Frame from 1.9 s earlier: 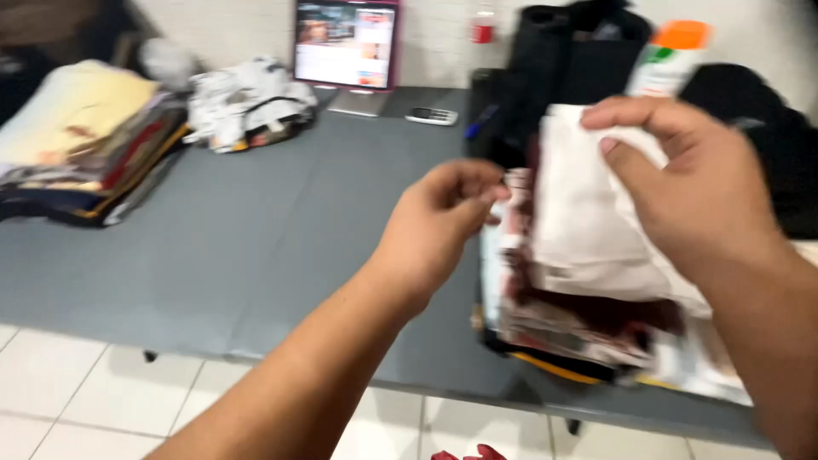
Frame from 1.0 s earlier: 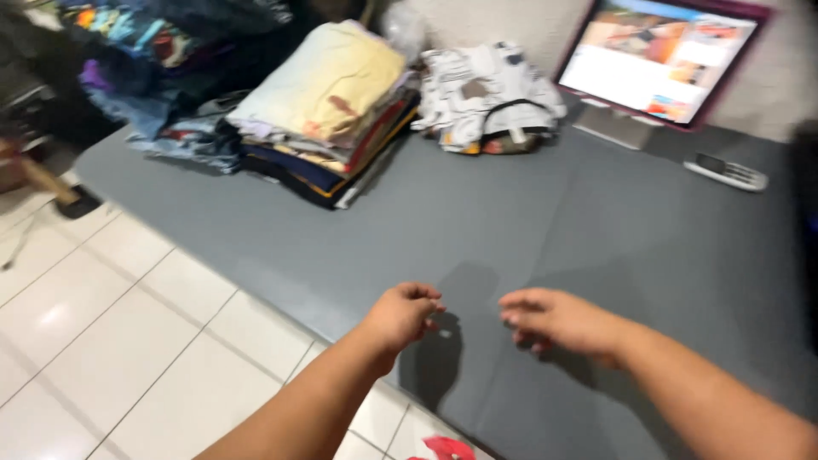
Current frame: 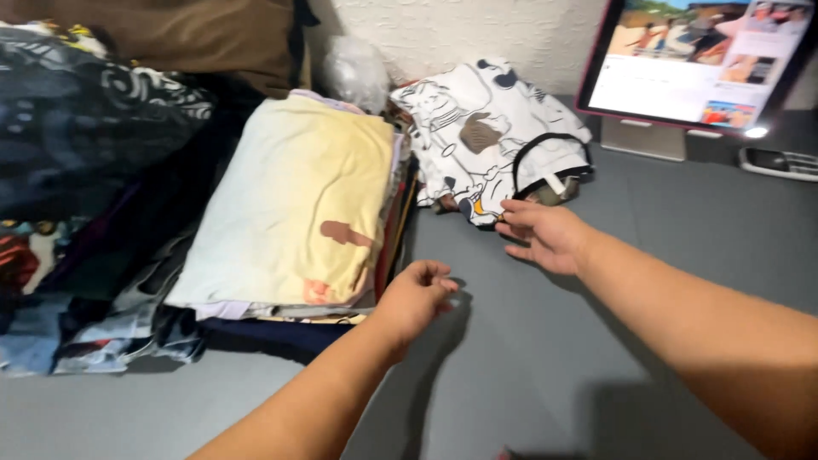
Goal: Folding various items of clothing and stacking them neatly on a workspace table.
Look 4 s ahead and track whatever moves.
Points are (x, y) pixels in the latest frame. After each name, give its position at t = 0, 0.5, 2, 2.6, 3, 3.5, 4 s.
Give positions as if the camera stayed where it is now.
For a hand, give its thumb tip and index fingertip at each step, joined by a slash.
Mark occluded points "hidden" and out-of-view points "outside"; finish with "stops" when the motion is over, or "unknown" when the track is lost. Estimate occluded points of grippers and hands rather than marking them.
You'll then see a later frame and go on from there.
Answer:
white cartoon-print garment: (492, 141) (493, 202) (602, 430) (581, 159) (621, 377) (587, 358) (555, 409)
left hand: (445, 283)/(449, 273) (497, 275)/(498, 243) outside (402, 376)/(397, 346) outside outside outside
right hand: (509, 219)/(500, 206) (563, 336)/(534, 354) (724, 387)/(744, 332) outside outside outside outside

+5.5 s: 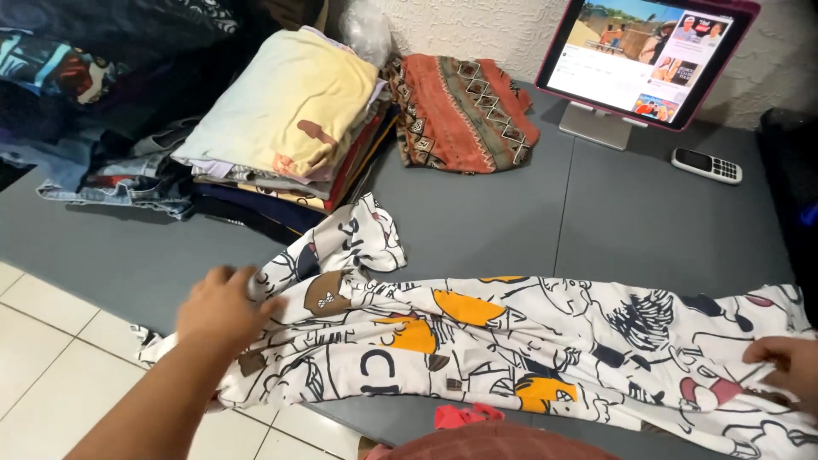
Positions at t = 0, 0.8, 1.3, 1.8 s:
white cartoon-print garment: (473, 345) (473, 306) (461, 310) (408, 325)
left hand: (283, 301)/(253, 267) (204, 337)/(147, 326) (139, 384)/(160, 376) (66, 435)/(78, 426)
right hand: (758, 380)/(746, 358) (650, 281)/(664, 263) (701, 334)/(723, 318) (602, 314)/(598, 288)

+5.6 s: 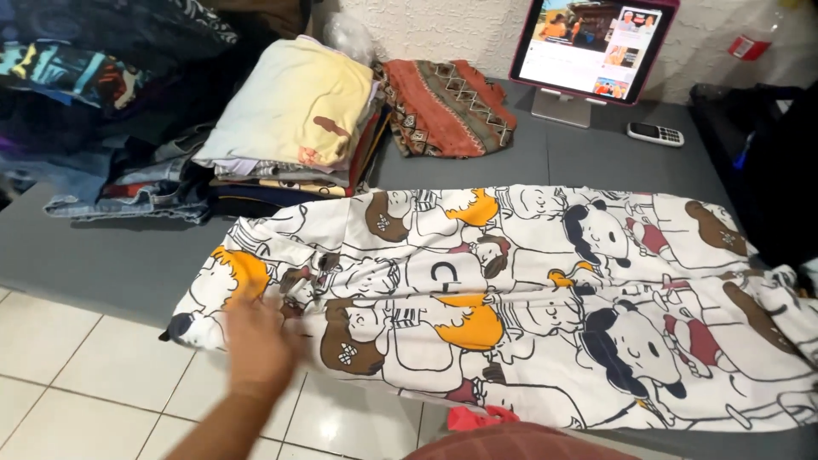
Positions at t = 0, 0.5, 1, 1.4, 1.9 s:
white cartoon-print garment: hidden (484, 305) (475, 302) (490, 293) (519, 282)
left hand: (298, 328)/(276, 294) (330, 334)/(331, 296) (359, 319)/(351, 284) (413, 320)/(403, 281) (464, 301)/(445, 260)

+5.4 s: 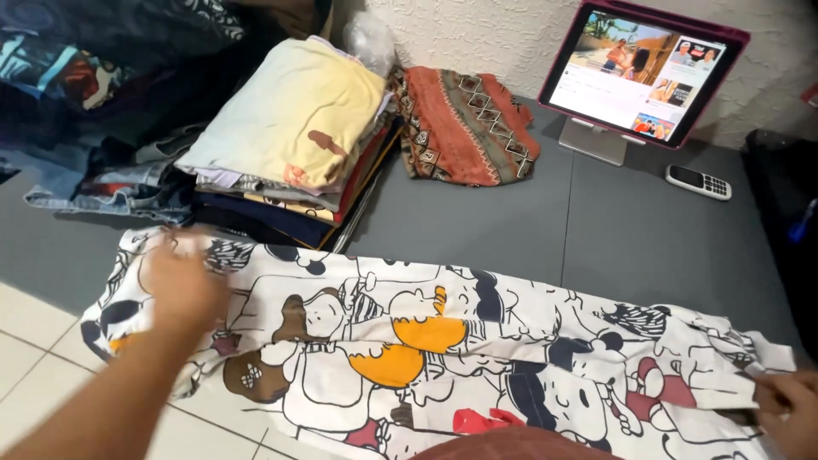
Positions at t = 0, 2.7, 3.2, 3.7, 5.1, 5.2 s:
white cartoon-print garment: (441, 355) hidden hidden hidden (527, 345) (548, 343)
left hand: (230, 285)/(196, 249) (400, 339)/(369, 303) (411, 362)/(389, 318) (427, 369)/(431, 318) outside outside

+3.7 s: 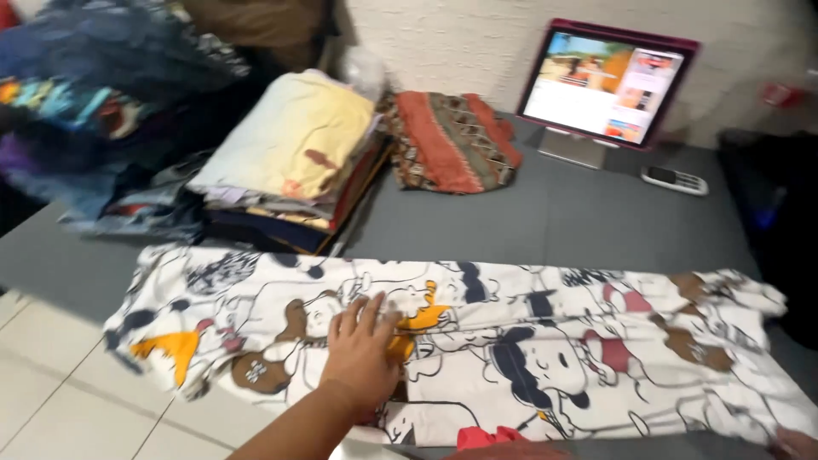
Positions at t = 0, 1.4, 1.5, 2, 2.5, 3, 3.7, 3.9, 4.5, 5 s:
white cartoon-print garment: hidden (482, 343) (496, 340) (524, 344) (513, 333) (508, 333) (527, 337) (526, 341) (494, 357) (480, 361)
left hand: (395, 362)/(400, 314) (783, 350)/(792, 368) outside (607, 329)/(619, 290) (599, 289)/(594, 283) (602, 291)/(599, 279) (592, 334)/(601, 313) (546, 347)/(548, 302) (488, 353)/(480, 308) (473, 359)/(474, 316)

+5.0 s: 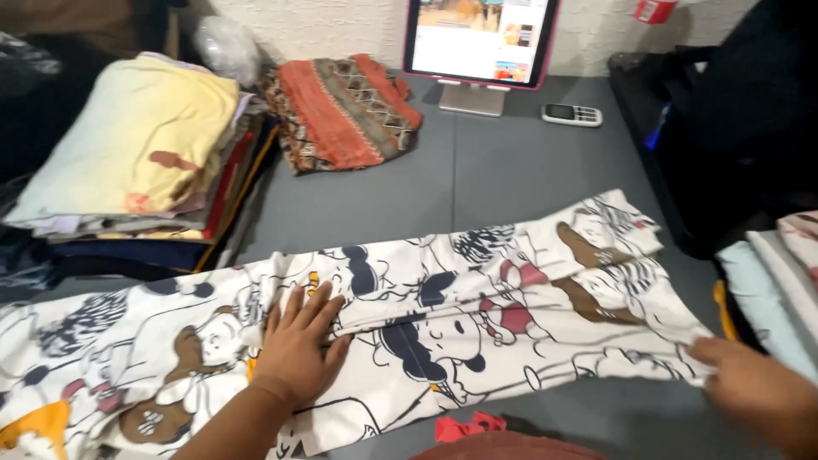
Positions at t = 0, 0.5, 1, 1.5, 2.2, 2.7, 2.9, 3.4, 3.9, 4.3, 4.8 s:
white cartoon-print garment: (364, 335) (356, 347) (360, 345) (348, 349) (348, 343) (357, 345) (355, 351) (353, 343) (361, 329) (362, 327) (368, 325)
left hand: (344, 338)/(340, 294) (340, 321)/(343, 309) (346, 322)/(339, 318) (333, 299)/(331, 293) (330, 285)/(324, 282) (333, 318)/(335, 300) (329, 326)/(334, 301) (297, 271)/(309, 238) (293, 245)/(296, 241) (327, 266)/(329, 238) (416, 371)/(420, 318)
right hand: (708, 375)/(689, 348) (624, 213)/(629, 209) (578, 195)/(590, 205) (578, 193)/(580, 202) (592, 179)/(577, 185) (647, 208)/(630, 208) (658, 234)/(650, 227) (558, 214)/(546, 205) (607, 205)/(638, 207) (640, 183)/(644, 175) (640, 323)/(671, 291)

